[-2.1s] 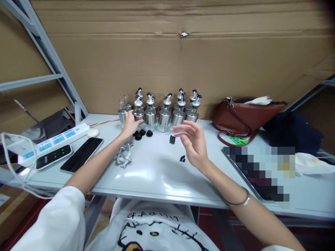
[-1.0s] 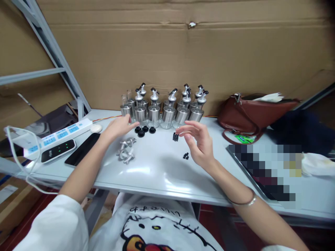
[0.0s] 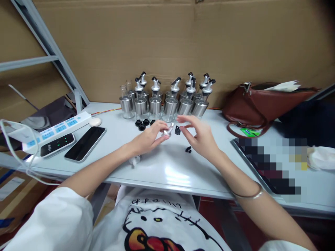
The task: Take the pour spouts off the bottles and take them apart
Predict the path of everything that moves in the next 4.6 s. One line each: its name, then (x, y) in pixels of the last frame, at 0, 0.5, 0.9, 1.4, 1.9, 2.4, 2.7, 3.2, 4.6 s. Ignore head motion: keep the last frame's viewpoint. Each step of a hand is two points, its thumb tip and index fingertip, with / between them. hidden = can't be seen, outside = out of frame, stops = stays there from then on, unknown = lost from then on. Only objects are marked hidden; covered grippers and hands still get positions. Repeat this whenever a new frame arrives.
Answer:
silver pour spout body: (167, 132) (173, 136) (171, 139) (172, 138) (173, 138) (172, 139) (173, 140) (174, 142) (190, 135)
small black spout tip: (187, 149) (187, 149) (187, 149) (187, 148) (179, 140) (178, 134) (178, 136) (179, 138) hidden
left hand: (167, 137)/(168, 132) (165, 142)/(175, 141) (173, 154)/(172, 146) (175, 157)/(175, 146) (175, 156)/(175, 145) (174, 156)/(174, 147) (174, 156)/(175, 148) (173, 161)/(176, 149) (140, 127)/(141, 127)
right hand: (181, 127)/(176, 120) (177, 134)/(171, 135) (175, 137)/(170, 137) (188, 151)/(184, 150) (181, 140)/(178, 142) (180, 133)/(177, 133) (178, 134)/(176, 135) (180, 136)/(169, 138) (189, 115)/(189, 130)

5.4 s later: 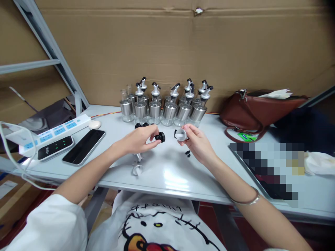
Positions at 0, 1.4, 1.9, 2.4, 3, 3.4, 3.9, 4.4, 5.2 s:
silver pour spout body: (181, 135) (174, 140) (172, 136) (172, 137) (170, 140) (169, 143) (168, 143) (168, 144) (171, 134)
black ribbed stopper: (161, 137) (168, 141) (167, 137) (170, 138) (169, 143) (168, 145) (167, 147) (168, 149) (170, 139)
left hand: (160, 141)/(157, 137) (167, 145)/(168, 140) (168, 142)/(164, 137) (167, 140)/(168, 132) (169, 147)/(163, 141) (167, 150)/(164, 143) (165, 153)/(164, 143) (166, 154)/(160, 144) (168, 145)/(168, 134)
right hand: (184, 125)/(182, 133) (176, 144)/(176, 141) (173, 137)/(170, 133) (171, 142)/(169, 134) (170, 147)/(168, 140) (169, 152)/(166, 144) (170, 154)/(165, 146) (172, 154)/(166, 147) (170, 144)/(174, 137)

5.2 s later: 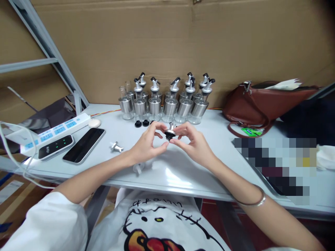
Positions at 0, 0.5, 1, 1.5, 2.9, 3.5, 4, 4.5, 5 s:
steel-sleeved glass bottle: (126, 106) (126, 106) (126, 106) (126, 106) (126, 106) (126, 106) (126, 106) (125, 107) (116, 95)
silver pour spout body: (170, 130) (166, 130) (169, 133) (173, 141) (170, 137) (169, 132) (172, 140) (187, 129) (203, 117)
black ribbed stopper: (169, 135) (166, 134) (168, 141) (171, 147) (168, 145) (169, 138) (170, 147) (183, 137) (198, 125)
black spout lever: (179, 129) (179, 129) (185, 133) (183, 126) (173, 130) hidden hidden hidden (213, 109)
left hand: (167, 142)/(167, 130) (166, 140)/(169, 130) (166, 143)/(174, 137) (169, 151)/(176, 144) (168, 147)/(171, 138) (164, 141)/(174, 127) (157, 132)/(170, 116) (132, 112)/(116, 98) (131, 101)/(113, 93)
right hand: (169, 141)/(174, 133) (189, 129)/(182, 129) (187, 136)/(190, 138) (186, 132)/(187, 135) (169, 142)/(172, 142) (172, 137)/(169, 141) (167, 141)/(165, 139) (179, 128)/(181, 131) (199, 122)/(212, 110)

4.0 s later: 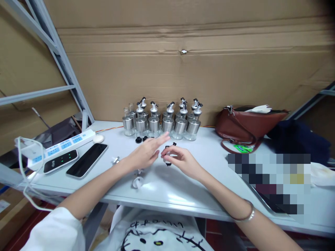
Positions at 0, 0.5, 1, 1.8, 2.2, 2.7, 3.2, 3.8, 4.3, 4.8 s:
steel-sleeved glass bottle: (128, 123) (129, 125) (122, 116) (167, 161) (166, 163) (166, 165) (163, 163) (125, 125) (128, 125) (130, 126)
silver pour spout body: (169, 155) (181, 145) (192, 136) (175, 138) (165, 142) (165, 146) (162, 147) (122, 108) (127, 109) (128, 110)
black ribbed stopper: (168, 162) (179, 153) (190, 143) (176, 143) hidden hidden hidden hidden hidden hidden
black spout lever: hidden hidden (197, 131) (184, 129) (170, 134) (172, 139) (167, 139) (121, 103) (126, 105) (127, 106)
left hand: (156, 148)/(167, 135) (134, 129)/(121, 117) (135, 121)/(120, 114) (172, 180)/(171, 157) (171, 180)/(171, 157) (171, 182)/(173, 155) (169, 178)/(169, 153) (131, 123)/(121, 118) (132, 128)/(123, 118) (132, 140)/(130, 135)
right hand: (165, 156)/(164, 154) (175, 145)/(177, 147) (190, 140)/(200, 130) (180, 145)/(177, 132) (171, 156)/(164, 142) (171, 157)/(167, 146) (170, 160)/(164, 145) (187, 141)/(191, 126) (186, 141)/(185, 130) (183, 145)/(177, 137)

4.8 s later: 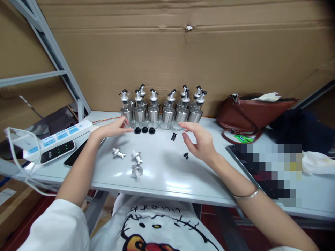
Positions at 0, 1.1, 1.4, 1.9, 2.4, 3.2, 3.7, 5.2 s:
silver pour spout body: (118, 153) (136, 155) (141, 155) (139, 150) (141, 145) stops
silver pour spout body: (136, 157) (139, 156) (146, 154) (144, 148) (144, 144) stops
silver pour spout body: (137, 171) (137, 171) (138, 167) (143, 154) (150, 151) (167, 154) (170, 165) (170, 164)
left hand: (131, 130)/(128, 125) (152, 150)/(152, 151) (134, 178)/(154, 157) (142, 164)/(150, 150) (149, 159)/(156, 151) (171, 170)/(176, 157) (177, 182)/(174, 171) (168, 171)/(173, 170)
right hand: (185, 135)/(179, 127) (184, 135)/(177, 131) (184, 135)/(177, 131) (184, 135)/(177, 132) (183, 137)/(176, 132) (171, 149)/(172, 147) (177, 151)/(179, 149) (181, 151)/(182, 154)

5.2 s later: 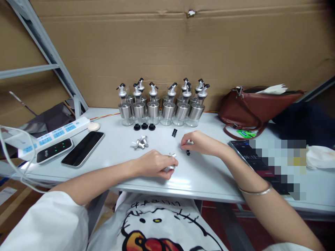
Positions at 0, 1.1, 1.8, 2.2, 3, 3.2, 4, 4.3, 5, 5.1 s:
silver pour spout body: (171, 162) (171, 158) (172, 169) (169, 165) (169, 147) (172, 137) (174, 133) (175, 135) (174, 138) (174, 139)
black ribbed stopper: (152, 127) (152, 127) (152, 127) (152, 127) (152, 127) (152, 127) (157, 127) (166, 138) (168, 139) (169, 140)
small black spout tip: (187, 144) (172, 147) (177, 161) (173, 157) (176, 145) (179, 136) (182, 133) hidden hidden hidden
left hand: (169, 168)/(174, 167) (173, 169)/(173, 163) (173, 185)/(175, 175) (172, 180)/(175, 170) (163, 149)/(165, 135) (150, 122)/(153, 120) (158, 131)/(155, 129) (164, 144)/(161, 136) (163, 145)/(168, 140) (163, 146)/(169, 144)
right hand: (182, 147)/(183, 150) (176, 149)/(174, 147) (179, 166)/(165, 157) (176, 160)/(168, 155) (178, 147)/(173, 143) (180, 137)/(177, 134) (180, 137)/(179, 131) (180, 139)/(179, 133) (177, 140)/(176, 135) (176, 141)/(176, 138)

